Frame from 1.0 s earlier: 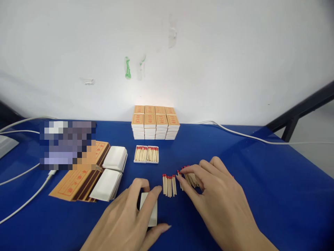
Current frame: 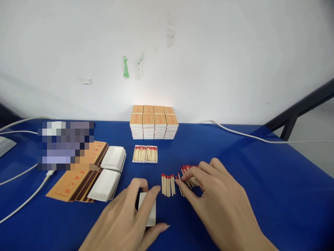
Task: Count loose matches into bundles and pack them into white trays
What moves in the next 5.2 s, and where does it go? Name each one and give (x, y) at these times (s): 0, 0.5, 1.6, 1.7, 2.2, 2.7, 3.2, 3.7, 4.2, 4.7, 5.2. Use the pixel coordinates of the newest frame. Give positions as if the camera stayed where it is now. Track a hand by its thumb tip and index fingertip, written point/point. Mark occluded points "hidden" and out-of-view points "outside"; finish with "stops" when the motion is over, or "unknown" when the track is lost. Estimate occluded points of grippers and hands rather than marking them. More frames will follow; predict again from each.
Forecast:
small pinch of red-tipped matches: hidden hidden hidden hidden hidden hidden hidden (185, 175) (182, 177) (174, 184) (169, 183)
right hand: (183, 177)/(189, 186) (183, 180)/(186, 187) (183, 180)/(186, 187) (182, 179)/(186, 188) (181, 177)/(182, 183) (181, 176)/(175, 175) (184, 174)/(177, 171) (189, 173)/(191, 179) (188, 175)/(192, 186) (177, 179)/(185, 192) (169, 178)/(177, 193)

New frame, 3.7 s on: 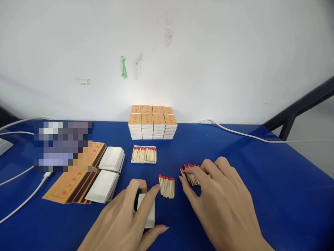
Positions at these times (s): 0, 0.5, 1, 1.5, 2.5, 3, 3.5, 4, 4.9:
small pinch of red-tipped matches: (184, 176) (181, 178) (172, 184) (168, 184) hidden hidden hidden hidden hidden
left hand: (160, 218)/(161, 190) (160, 221)/(159, 192) (160, 218)/(159, 191) (159, 215)/(160, 191) (161, 220)/(158, 192) (163, 221)/(155, 196) (163, 220)/(155, 192) stops
right hand: (188, 174)/(189, 179) (187, 175)/(190, 187) (176, 180)/(184, 193) (168, 179)/(175, 194) (174, 176)/(180, 190) (185, 177)/(188, 184) (185, 178)/(189, 188) (186, 180)/(189, 192) (189, 175)/(191, 186)

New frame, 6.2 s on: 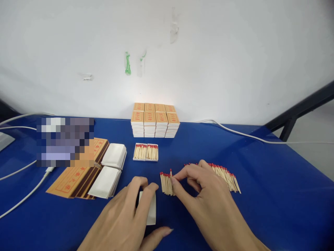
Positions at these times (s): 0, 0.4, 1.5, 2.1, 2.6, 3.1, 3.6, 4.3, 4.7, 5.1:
empty white matchbox tray: (147, 208) (147, 208) (147, 210) (150, 211) (150, 212) (150, 212) (150, 213) (150, 213) (150, 213) (153, 214)
red-tipped match: hidden hidden (184, 179) (174, 182) hidden hidden hidden hidden hidden hidden
small pinch of red-tipped matches: hidden hidden hidden hidden (187, 172) (185, 173) (186, 174) (169, 181) (169, 183) hidden
left hand: (166, 218)/(157, 189) (167, 218)/(158, 188) (147, 213)/(156, 188) (155, 214)/(158, 189) (155, 216)/(158, 189) (155, 216)/(158, 191) (156, 215)/(158, 189) (156, 214)/(158, 190) (156, 217)/(160, 191) (153, 221)/(161, 207)
right hand: (177, 177)/(179, 191) (176, 177)/(183, 192) (192, 176)/(194, 188) (177, 176)/(183, 191) (195, 174)/(197, 185) (193, 174)/(196, 185) (192, 177)/(194, 185) (169, 180)/(178, 192) (172, 177)/(181, 190) (179, 174)/(186, 190)

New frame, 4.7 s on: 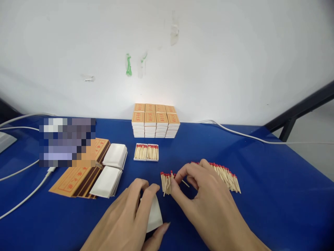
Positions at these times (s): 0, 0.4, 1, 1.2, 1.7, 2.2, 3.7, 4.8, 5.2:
red-tipped match: (184, 182) (178, 177) (178, 177) (177, 176) (177, 176) hidden hidden hidden hidden
small pinch of red-tipped matches: hidden hidden hidden hidden hidden hidden hidden (188, 172) (174, 181)
left hand: (157, 217)/(160, 191) (154, 221)/(162, 207) (154, 222)/(166, 199) (155, 221)/(165, 197) (155, 220)/(166, 198) (159, 219)/(161, 196) (161, 213)/(167, 179) stops
right hand: (172, 176)/(181, 190) (179, 174)/(187, 190) (182, 176)/(190, 193) (181, 175)/(179, 174) (181, 173)/(176, 172) (183, 178)/(187, 187) (178, 181)/(181, 190) (195, 169)/(197, 182) (177, 177)/(184, 190)

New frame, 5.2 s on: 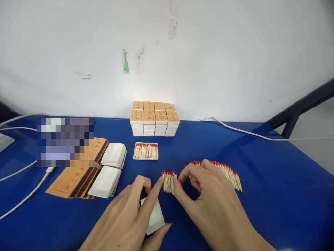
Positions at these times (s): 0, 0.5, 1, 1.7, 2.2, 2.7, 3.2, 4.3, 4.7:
small pinch of red-tipped matches: hidden hidden hidden hidden hidden (190, 174) (187, 176) (180, 183) (177, 182)
left hand: (158, 216)/(167, 181) (158, 216)/(168, 181) (160, 216)/(168, 183) (158, 215)/(167, 188) (162, 215)/(170, 185) (165, 214)/(164, 184) (164, 215)/(165, 184) (161, 215)/(166, 184) (161, 215)/(167, 184)
right hand: (177, 176)/(185, 189) (176, 177)/(184, 193) (179, 176)/(187, 192) (176, 179)/(182, 192) (182, 174)/(190, 190) (196, 171)/(200, 184) (193, 176)/(197, 187) (185, 179)/(189, 188) (181, 176)/(188, 188)

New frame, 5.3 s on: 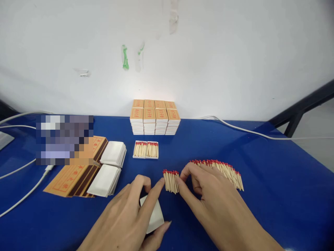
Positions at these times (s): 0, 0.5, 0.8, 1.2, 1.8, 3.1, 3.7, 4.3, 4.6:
small pinch of red-tipped matches: hidden hidden hidden hidden hidden (193, 169) (189, 170) (177, 178) (174, 180)
right hand: (181, 174)/(186, 187) (177, 174)/(185, 189) (180, 177)/(190, 190) (176, 179)/(185, 194) (195, 170)/(198, 179) (203, 169)/(202, 177) (200, 171)/(202, 184) (179, 174)/(189, 189) (175, 171)/(183, 189)

